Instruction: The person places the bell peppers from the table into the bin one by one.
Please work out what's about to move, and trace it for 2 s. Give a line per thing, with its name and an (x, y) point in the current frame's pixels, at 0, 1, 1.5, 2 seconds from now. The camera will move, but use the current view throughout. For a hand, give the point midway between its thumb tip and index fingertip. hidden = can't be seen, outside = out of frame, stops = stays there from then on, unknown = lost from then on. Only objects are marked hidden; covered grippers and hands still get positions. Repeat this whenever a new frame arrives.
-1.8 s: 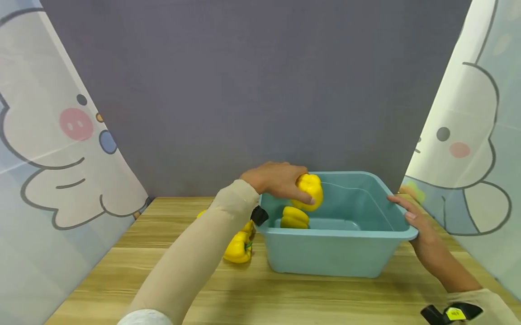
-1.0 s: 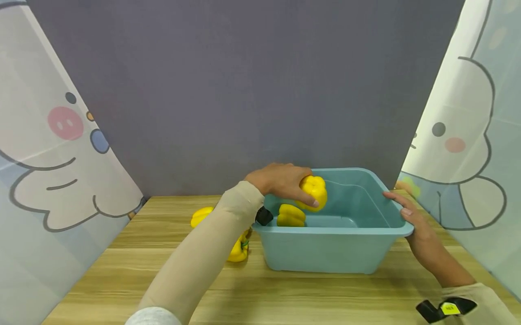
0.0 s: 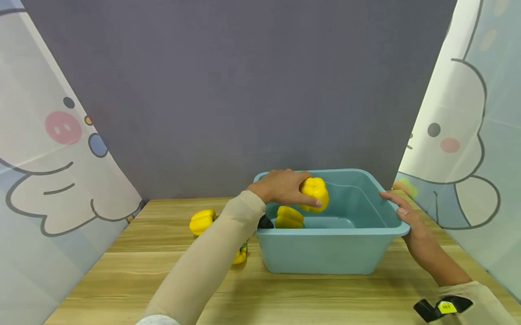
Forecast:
yellow bell pepper: (314, 194) (342, 216) stops
left hand: (317, 199) (317, 184) (309, 169) (287, 164)

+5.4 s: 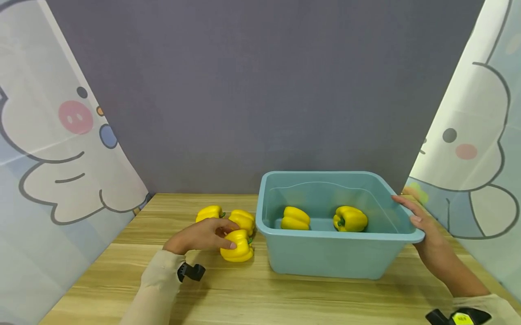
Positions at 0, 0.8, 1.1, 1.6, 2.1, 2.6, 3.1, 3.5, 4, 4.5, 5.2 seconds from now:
yellow bell pepper: (237, 246) (238, 246) (238, 246) (239, 247) (239, 247) (242, 249) (242, 244) (242, 238) (240, 235) (238, 233) (236, 229)
left hand: (235, 242) (237, 247) (237, 250) (237, 252) (239, 252) (243, 252) (240, 248) (242, 238) (241, 234) stops

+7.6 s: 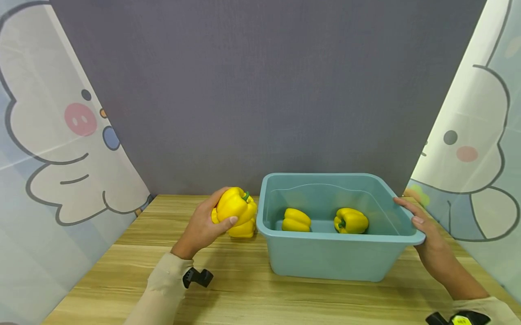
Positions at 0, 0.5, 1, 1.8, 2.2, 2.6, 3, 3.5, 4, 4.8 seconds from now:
yellow bell pepper: (236, 209) (238, 207) (241, 206) (251, 203) (256, 202) (257, 201) (266, 199) (271, 196) (280, 195) (299, 184)
left hand: (234, 206) (235, 205) (239, 204) (250, 200) (257, 199) (258, 198) (268, 196) (274, 194) (280, 194) (300, 184)

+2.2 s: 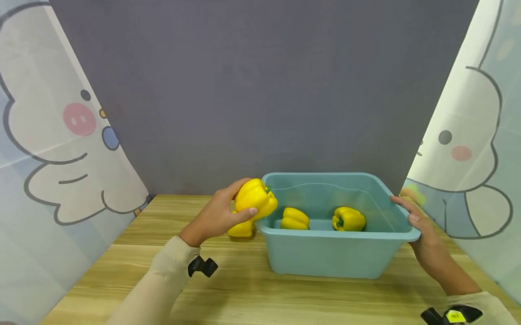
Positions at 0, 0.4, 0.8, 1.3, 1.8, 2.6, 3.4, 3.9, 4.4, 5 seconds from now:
yellow bell pepper: (256, 200) (256, 199) (265, 197) (271, 195) (279, 193) (298, 183) (318, 180) (322, 182) (323, 186) (328, 192)
left hand: (256, 197) (257, 197) (267, 195) (273, 193) (280, 193) (299, 183) (319, 181) (325, 182) (327, 187) (332, 195)

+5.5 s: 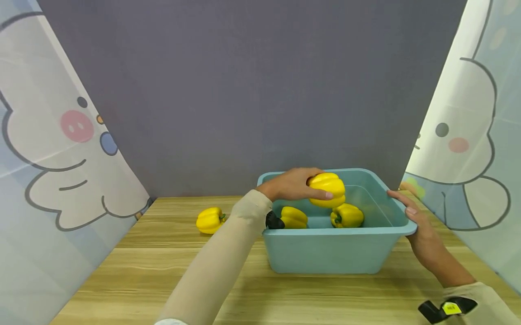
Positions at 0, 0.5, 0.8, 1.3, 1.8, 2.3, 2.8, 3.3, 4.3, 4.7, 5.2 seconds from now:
yellow bell pepper: (326, 190) (321, 221) stops
left hand: (332, 191) (330, 181) (329, 186) (328, 190) (325, 180) (317, 161) (305, 167) (290, 182) (247, 196) (241, 198) (237, 208)

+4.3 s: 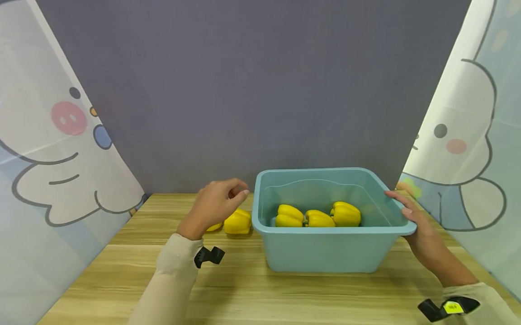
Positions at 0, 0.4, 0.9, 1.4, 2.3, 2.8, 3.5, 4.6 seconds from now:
left hand: (246, 194) (239, 195) (235, 206) (237, 212) (236, 219) stops

